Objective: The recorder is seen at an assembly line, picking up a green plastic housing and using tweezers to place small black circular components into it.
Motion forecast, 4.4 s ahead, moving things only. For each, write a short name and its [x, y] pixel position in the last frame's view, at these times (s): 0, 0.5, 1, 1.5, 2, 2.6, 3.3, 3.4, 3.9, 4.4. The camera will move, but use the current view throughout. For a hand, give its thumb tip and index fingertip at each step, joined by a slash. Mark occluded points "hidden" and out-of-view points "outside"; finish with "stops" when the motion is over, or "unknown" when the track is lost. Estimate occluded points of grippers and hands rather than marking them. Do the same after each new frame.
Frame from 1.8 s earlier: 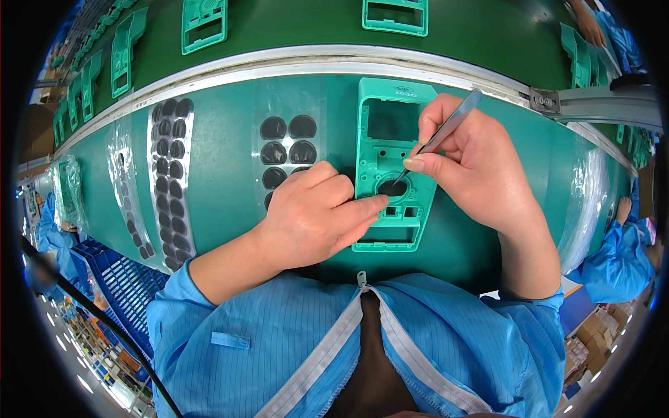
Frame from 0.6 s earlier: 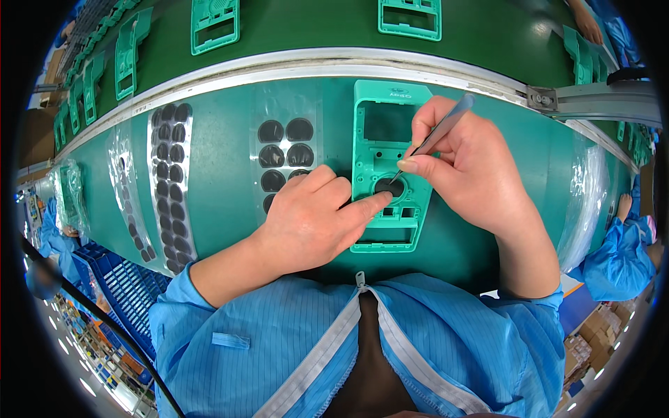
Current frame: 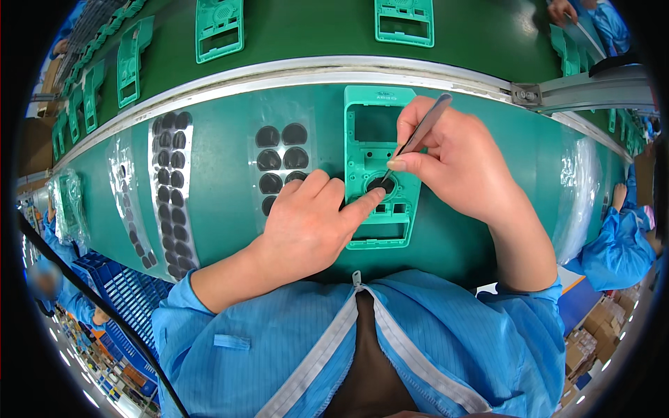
metal tweezers: [418, 136] [493, 164] [410, 187] [518, 32] outside outside [487, 167] [448, 142] [363, 121] [358, 112]
green plastic housing: [380, 167] [380, 167] [382, 167] [491, 12] [499, 4] [510, 21] stops
green plastic housing: [219, 23] [219, 23] [219, 23] [219, 23] [219, 23] outside [384, 158] stops
clear sheet of black discs: [282, 157] [282, 157] [282, 157] [282, 157] [282, 157] [282, 189] [304, 189] [300, 192] [300, 192] [295, 200]
black round disc: [380, 185] [381, 185] [380, 182] [490, 18] hidden hidden [562, 30] [562, 30] hidden hidden
black round disc: [295, 134] [295, 134] [295, 134] [295, 134] [295, 134] [309, 136] [325, 139] [315, 141] [325, 152] [316, 170]
black round disc: [268, 136] [268, 136] [268, 136] [268, 136] hidden hidden [296, 137] [284, 138] [295, 149] hidden
left hand: [345, 215]/[377, 194] [345, 214]/[380, 184] [348, 214]/[381, 193] [350, 230]/[349, 179] [300, 168]/[272, 99] [276, 158]/[265, 96] [288, 150]/[293, 114] [280, 151]/[292, 117] [287, 155]/[314, 139] [295, 147]/[323, 137]
right hand: [398, 160]/[410, 139] [471, 174]/[467, 162] [404, 203]/[414, 188] [512, 46]/[519, 39] outside [334, 25]/[327, 12] [489, 151]/[452, 170] [469, 102]/[423, 135] [335, 139]/[335, 127] [338, 140]/[335, 129]

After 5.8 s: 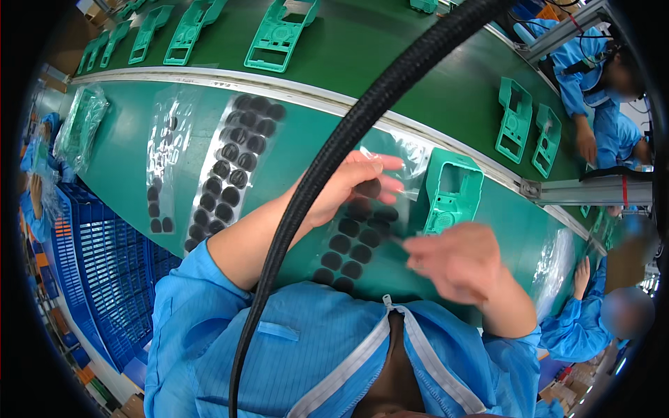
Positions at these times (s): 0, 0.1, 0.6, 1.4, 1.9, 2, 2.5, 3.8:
metal tweezers: [410, 247] [452, 283] [492, 194] [458, 206] stops
green plastic housing: [450, 204] [450, 204] [450, 204] [422, 211] stops
clear sheet of black discs: [361, 225] [364, 219] [350, 180] stops
black round disc: [380, 232] [416, 271] [452, 219] [416, 226] stops
black round disc: [368, 188] [368, 182] [368, 167] stops
left hand: [382, 165]/[396, 164] [376, 162]/[383, 145] [396, 274]/[416, 260] [384, 244]/[401, 226] [381, 243]/[394, 227] [381, 244]/[393, 227] [380, 243]/[393, 227] [382, 244]/[399, 228]
right hand: [421, 254]/[428, 257] [463, 285]/[474, 289] [479, 197]/[486, 193] [437, 213]/[445, 210] [431, 214]/[441, 212] [431, 215]/[440, 213] [432, 214]/[441, 211] [432, 213]/[441, 207]

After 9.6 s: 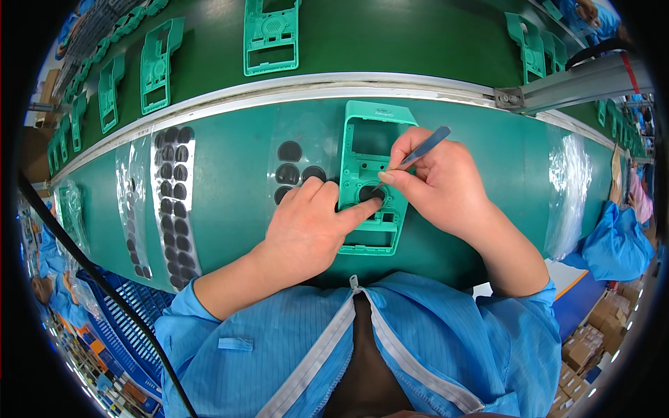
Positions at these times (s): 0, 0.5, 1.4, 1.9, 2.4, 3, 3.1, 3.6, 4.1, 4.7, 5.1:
metal tweezers: [412, 158] [407, 149] [409, 189] [461, 4] [198, 42] [217, 35] [221, 38] [207, 20] [417, 184] [338, 138] [336, 149]
green plastic housing: [373, 178] [375, 180] [372, 172] outside [466, 23] stops
green plastic housing: [159, 65] [159, 65] [159, 65] [159, 65] [159, 65] [178, 66] [184, 68] [183, 49] [382, 179] [349, 185] [349, 185]
clear sheet of black discs: [293, 172] [293, 172] [293, 172] [293, 172] [303, 210] [293, 211] [293, 214] [304, 218] [305, 207] [286, 218] [280, 225]
black round disc: [371, 194] [379, 201] [381, 194] [434, 98] [469, 27] stops
black round disc: [290, 152] [290, 152] [290, 152] [290, 152] hidden hidden hidden hidden [303, 151] [283, 175] [281, 183]
left hand: [339, 221]/[374, 204] [336, 221]/[373, 202] [339, 229]/[359, 191] [310, 189]/[283, 124] [302, 185]/[295, 136] [302, 190]/[293, 136] [301, 186]/[291, 135] [308, 191]/[286, 126] [294, 161]/[296, 128] [273, 167]/[294, 161] [273, 166]/[296, 167]
right hand: [388, 175]/[400, 167] [390, 168]/[400, 159] [401, 199]/[409, 193] [447, 16]/[460, 5] [196, 56]/[201, 50] [220, 53]/[219, 49] [220, 55]/[224, 49] [215, 47]/[204, 38] [406, 195]/[399, 178] [321, 150]/[325, 139] [323, 165]/[326, 147]

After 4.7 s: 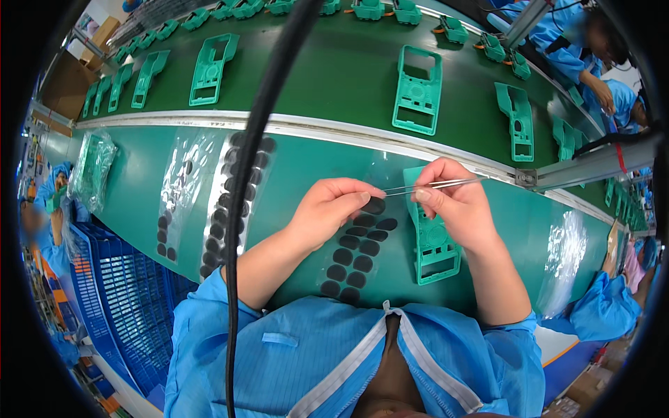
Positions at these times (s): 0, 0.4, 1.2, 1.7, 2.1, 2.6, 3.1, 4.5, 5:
metal tweezers: [434, 186] [436, 192] [417, 186] [401, 270] [478, 204] [461, 212] [453, 215] stops
green plastic housing: [433, 227] [433, 227] [433, 227] [433, 227] [433, 227] [433, 227] [422, 219] stops
clear sheet of black discs: [358, 242] [351, 244] [350, 250] [354, 241] [349, 212] stops
black round disc: [373, 205] [371, 210] [370, 219] [368, 254] [448, 228] [424, 236] [418, 233] stops
left hand: [366, 197]/[381, 197] [370, 196]/[383, 202] [375, 204]/[384, 210] [358, 180]/[366, 186] [394, 248]/[407, 213] [388, 259]/[406, 227] [385, 262]/[402, 235] [382, 264]/[401, 237] unknown
right hand: [421, 191]/[422, 185] [424, 202]/[428, 190] [397, 198]/[406, 193] [415, 277]/[420, 275] [470, 206]/[480, 199] [449, 215]/[462, 209] [436, 220]/[451, 215] stops

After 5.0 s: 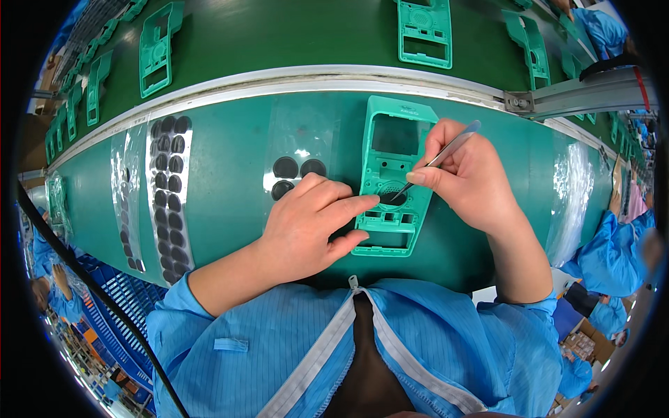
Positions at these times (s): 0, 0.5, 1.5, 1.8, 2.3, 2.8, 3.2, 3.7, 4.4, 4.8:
metal tweezers: [437, 160] [435, 160] [434, 159] [434, 159] [433, 156] [433, 149] [521, 176] [428, 174] [437, 135] [431, 23]
green plastic housing: [394, 177] [394, 177] [395, 177] [395, 176] [395, 178] [395, 178] [395, 178] [392, 179] [394, 160] outside
black round disc: [392, 198] [392, 197] [393, 194] [393, 193] [394, 193] [393, 192] [394, 193] [389, 189] [394, 166] outside
right hand: [411, 172]/[432, 164] [410, 174]/[431, 167] [410, 174]/[429, 166] [410, 173]/[429, 165] [410, 170]/[428, 160] [416, 164]/[432, 151] [501, 172]/[496, 160] [422, 186]/[436, 193] [425, 145]/[434, 158] [427, 29]/[431, 26]

